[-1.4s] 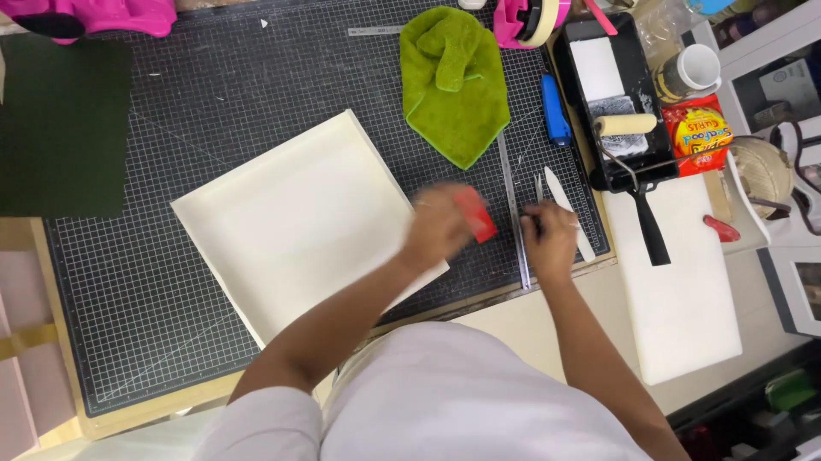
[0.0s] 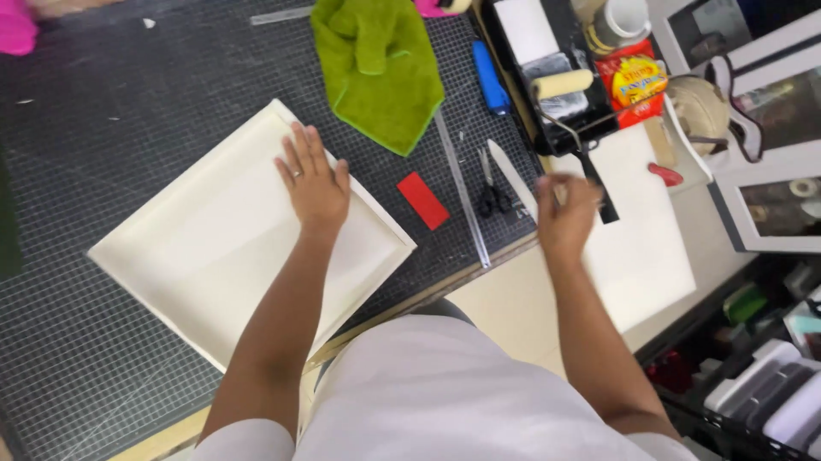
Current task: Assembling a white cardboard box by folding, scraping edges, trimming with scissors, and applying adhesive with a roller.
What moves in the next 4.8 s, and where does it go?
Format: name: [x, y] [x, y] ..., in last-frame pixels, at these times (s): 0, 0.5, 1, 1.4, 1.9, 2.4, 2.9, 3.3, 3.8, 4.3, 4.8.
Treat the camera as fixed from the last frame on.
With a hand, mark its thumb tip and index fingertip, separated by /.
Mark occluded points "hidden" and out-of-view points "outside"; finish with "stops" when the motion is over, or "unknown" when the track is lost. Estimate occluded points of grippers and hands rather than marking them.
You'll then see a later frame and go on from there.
white cardboard box: [251, 250] [257, 251] [257, 251] [257, 251] [259, 253] [261, 254] [252, 263] stops
paint roller with black handle: [568, 131] [587, 136] [587, 87] [573, 103] [457, 181] [364, 206] [340, 193] [309, 169] [289, 156] [333, 190] [356, 215]
left hand: [344, 166]/[311, 131] [346, 160]/[312, 128] [344, 160]/[312, 130] [344, 159]/[312, 128] [335, 149]/[301, 114] [280, 90]/[276, 81] [207, 67]/[249, 86] [203, 56]/[242, 82] [195, 54]/[234, 81] [193, 55]/[235, 82] [318, 96]/[298, 126]
right hand: [540, 185]/[548, 185] [619, 181]/[617, 158] [615, 135]/[612, 110] [606, 142]/[599, 117] [528, 231]/[524, 218] [421, 247]/[402, 218] [401, 234]/[379, 203] [369, 204]/[348, 174] [352, 194]/[331, 161] [398, 231]/[374, 199] [422, 265]/[403, 235]

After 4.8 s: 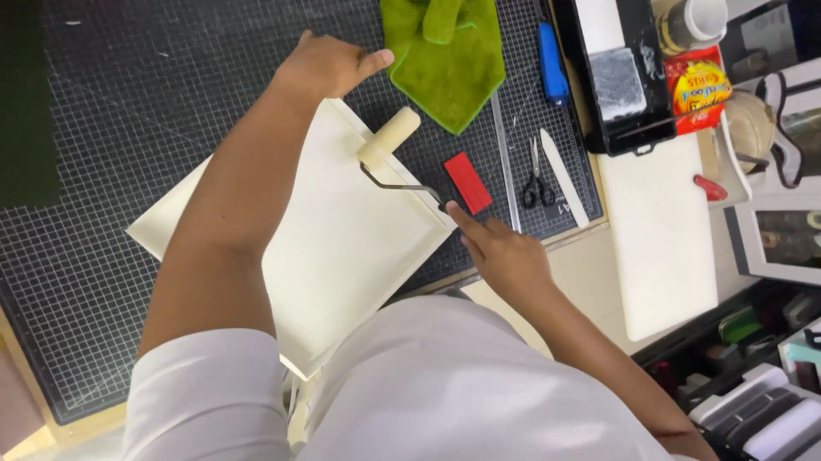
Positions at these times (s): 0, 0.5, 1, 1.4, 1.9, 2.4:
white cardboard box: [296, 228] [302, 238] [308, 248] stops
paint roller with black handle: [410, 187] [438, 221] [460, 241] [484, 242] [488, 248] [509, 265]
left hand: [391, 57]/[359, 87] [426, 117]/[401, 140] [435, 138]/[411, 154] [437, 148]/[418, 153] [438, 152]/[413, 164] [440, 154]/[417, 158]
right hand: [471, 247]/[457, 214] [503, 277]/[489, 245] [521, 294]/[507, 262] [545, 297]/[533, 267] [549, 303]/[538, 274] [573, 321]/[561, 290]

